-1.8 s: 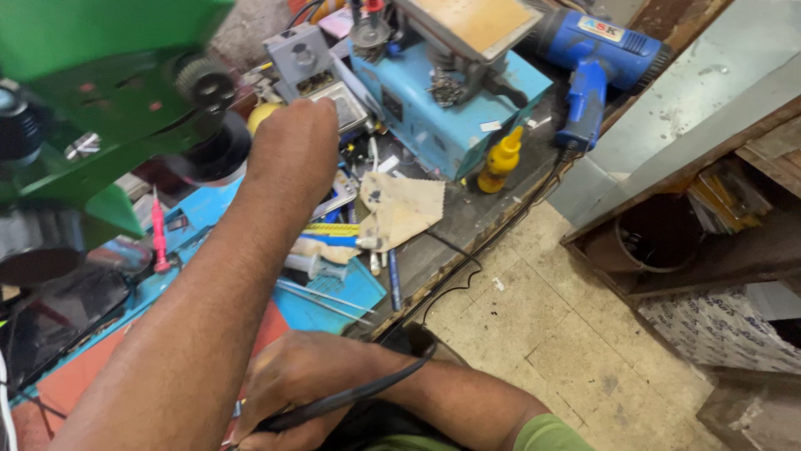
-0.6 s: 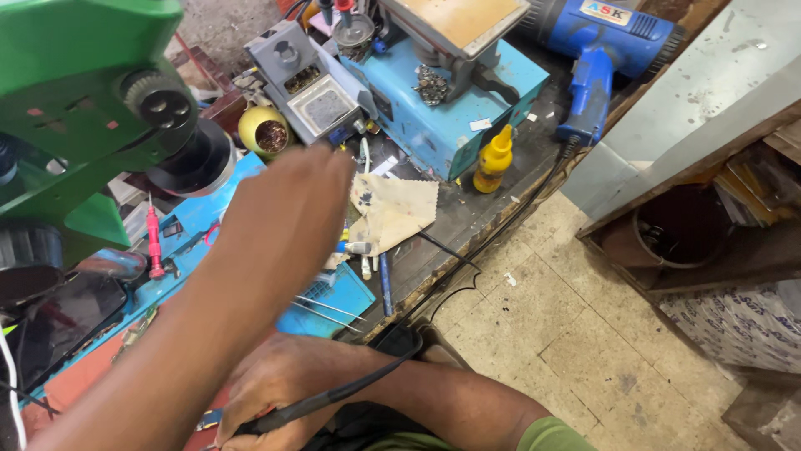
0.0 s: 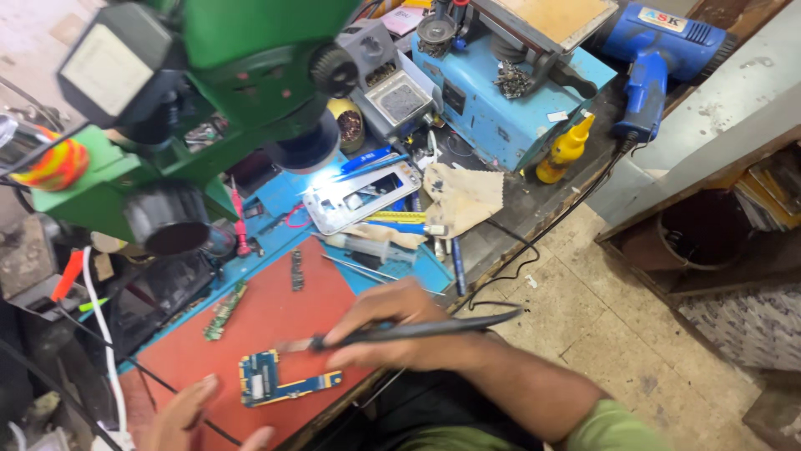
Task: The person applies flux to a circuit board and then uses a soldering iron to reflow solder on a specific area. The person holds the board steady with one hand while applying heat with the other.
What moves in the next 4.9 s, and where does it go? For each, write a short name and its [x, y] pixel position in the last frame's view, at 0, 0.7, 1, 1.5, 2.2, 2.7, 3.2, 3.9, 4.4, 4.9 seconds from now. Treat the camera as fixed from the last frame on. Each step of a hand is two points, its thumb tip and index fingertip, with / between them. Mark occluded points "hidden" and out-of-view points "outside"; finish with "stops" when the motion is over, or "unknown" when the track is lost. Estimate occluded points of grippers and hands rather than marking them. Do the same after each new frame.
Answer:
black soldering iron: [382, 333] [424, 23] outside [410, 35] hidden hidden hidden hidden hidden hidden
beige cleaning cloth: [463, 198] [463, 198] [463, 198] [463, 198] [463, 198] [463, 198] [463, 198] [458, 193] [379, 361] outside
left hand: [262, 424]/[213, 385] [286, 407]/[223, 353] [284, 409]/[221, 358] [282, 411]/[224, 357] [256, 422]/[198, 358] [255, 422]/[193, 368] [267, 415]/[222, 362] [286, 410]/[233, 358] [312, 443]/[312, 418] outside
right hand: [341, 364]/[336, 339] [390, 31]/[398, 35] [374, 45]/[378, 19] [384, 61]/[394, 44] [309, 398]/[291, 365] [315, 386]/[298, 353] [369, 290]/[368, 274] [466, 226]/[462, 214] [393, 417]/[392, 410] outside/[310, 440]

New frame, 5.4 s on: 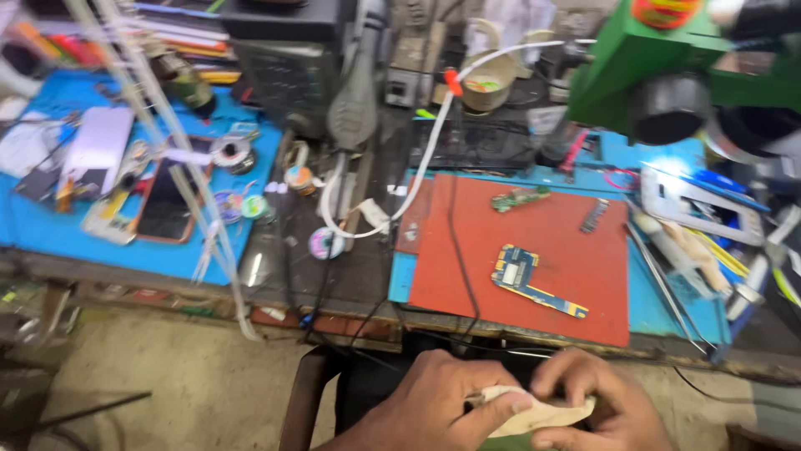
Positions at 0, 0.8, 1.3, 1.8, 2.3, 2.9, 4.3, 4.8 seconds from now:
beige cleaning cloth: [536, 412] [555, 423] [624, 437] outside outside [599, 408] [565, 387] [544, 349]
yellow squeeze bottle: outside outside outside outside outside [477, 392] [456, 406] [403, 362]
left hand: [519, 406]/[514, 404] [545, 427]/[548, 425] [543, 431]/[545, 438] outside/[548, 436] outside/[550, 430] [495, 412]/[490, 367] [474, 396]/[473, 358] [442, 367]/[407, 319]
right hand: [538, 442]/[562, 414] outside/[591, 449] [658, 392]/[618, 394] outside outside [592, 395]/[587, 382] [556, 369]/[530, 355] [552, 339]/[544, 328]

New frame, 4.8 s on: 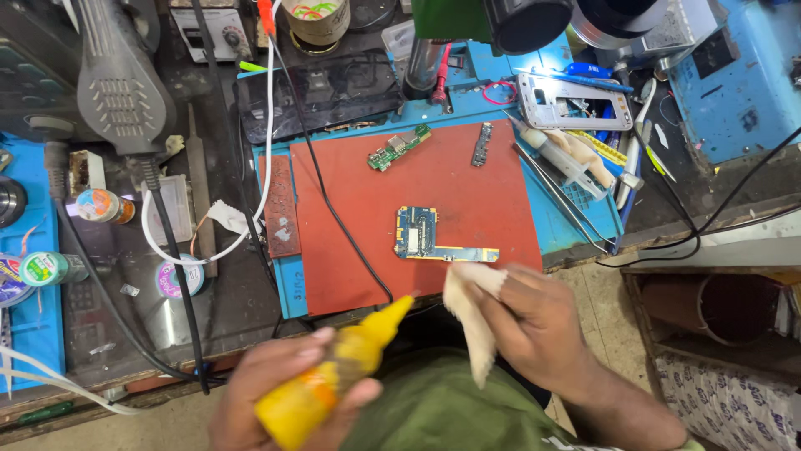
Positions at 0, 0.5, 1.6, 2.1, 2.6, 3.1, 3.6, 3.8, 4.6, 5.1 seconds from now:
beige cleaning cloth: [471, 307] [433, 261] [466, 236] [433, 245] [426, 234] [434, 259] [431, 278] [435, 263] [417, 261] [672, 180]
yellow squeeze bottle: [330, 377] [266, 374] outside hidden hidden hidden hidden hidden hidden hidden
blue L-shaped circuit board: [425, 237] [425, 237] [425, 237] [425, 237] [425, 237] [420, 235] [423, 238] [420, 237] [421, 235] [407, 242]
left hand: [370, 382]/[309, 351] [288, 390]/[225, 356] outside unknown
right hand: [475, 298]/[465, 287] [437, 291]/[426, 239] [456, 254]/[458, 244] [433, 275]/[439, 269] [432, 271]/[432, 263] [444, 297]/[440, 275] [431, 299]/[434, 276] [441, 298]/[443, 283] [423, 288]/[422, 243] [673, 191]/[698, 185]

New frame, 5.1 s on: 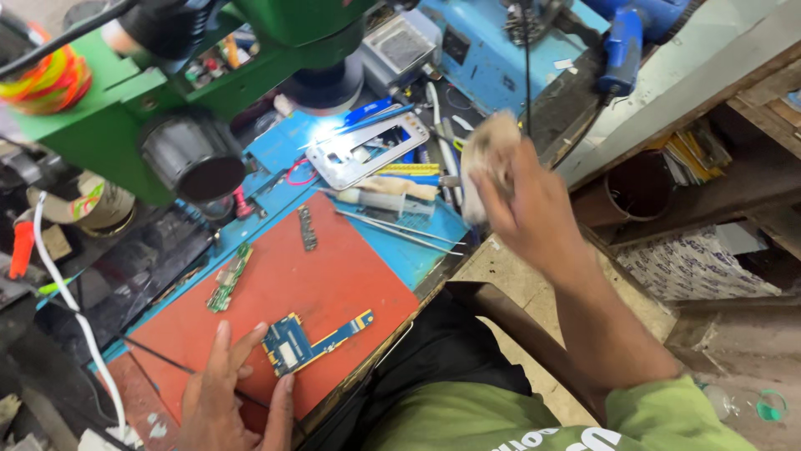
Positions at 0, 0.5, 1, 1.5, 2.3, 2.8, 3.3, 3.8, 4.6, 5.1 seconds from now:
black soldering iron: hidden hidden outside outside [539, 275] [478, 291] [457, 284] [404, 243] [420, 319] [399, 350]
beige cleaning cloth: [488, 157] [474, 149] stops
blue L-shaped circuit board: [298, 346] [299, 344] [297, 343] [297, 342] [282, 353] [309, 341] [312, 328] [301, 327] [295, 332] [276, 343]
left hand: [286, 385]/[215, 328] [289, 385]/[216, 323] [290, 382]/[217, 318] [290, 382]/[214, 319] [262, 385]/[207, 329] [361, 379]/[260, 324] [377, 354]/[274, 303] [361, 379]/[232, 313] [294, 365]/[249, 325] [282, 370]/[227, 326]
right hand: [478, 179]/[495, 162] [408, 30]/[436, 8] outside outside [558, 270]/[542, 266] [443, 284]/[430, 281] [417, 296]/[411, 264] [398, 243]/[374, 217] [373, 331]/[359, 313] [353, 347]/[339, 333]

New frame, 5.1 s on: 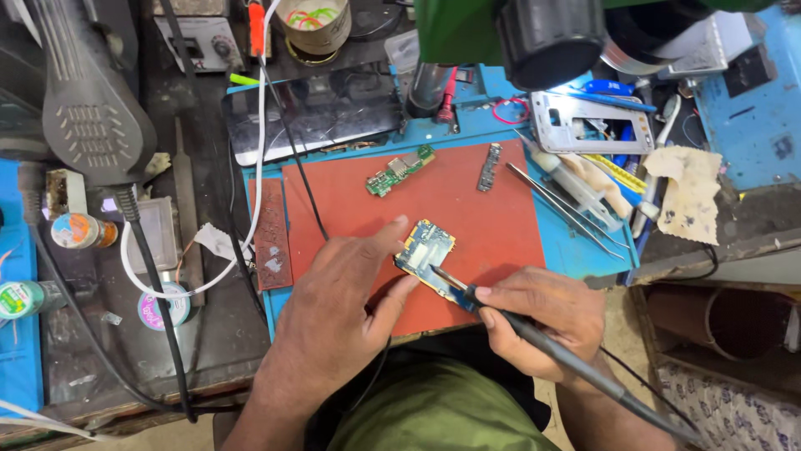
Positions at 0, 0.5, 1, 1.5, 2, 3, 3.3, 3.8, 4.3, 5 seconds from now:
black soldering iron: [541, 341] [527, 335] [527, 331] [523, 335] [520, 334] [531, 329] [533, 327] [537, 323] [537, 317] [541, 300]
right hand: [486, 307]/[485, 287] [484, 310]/[480, 282] [481, 311]/[479, 285] [480, 312]/[478, 288] [479, 315]/[478, 291] [483, 307]/[483, 279] [484, 301]/[486, 277] [489, 296]/[488, 271] [492, 288]/[492, 268] [488, 280]/[488, 255]

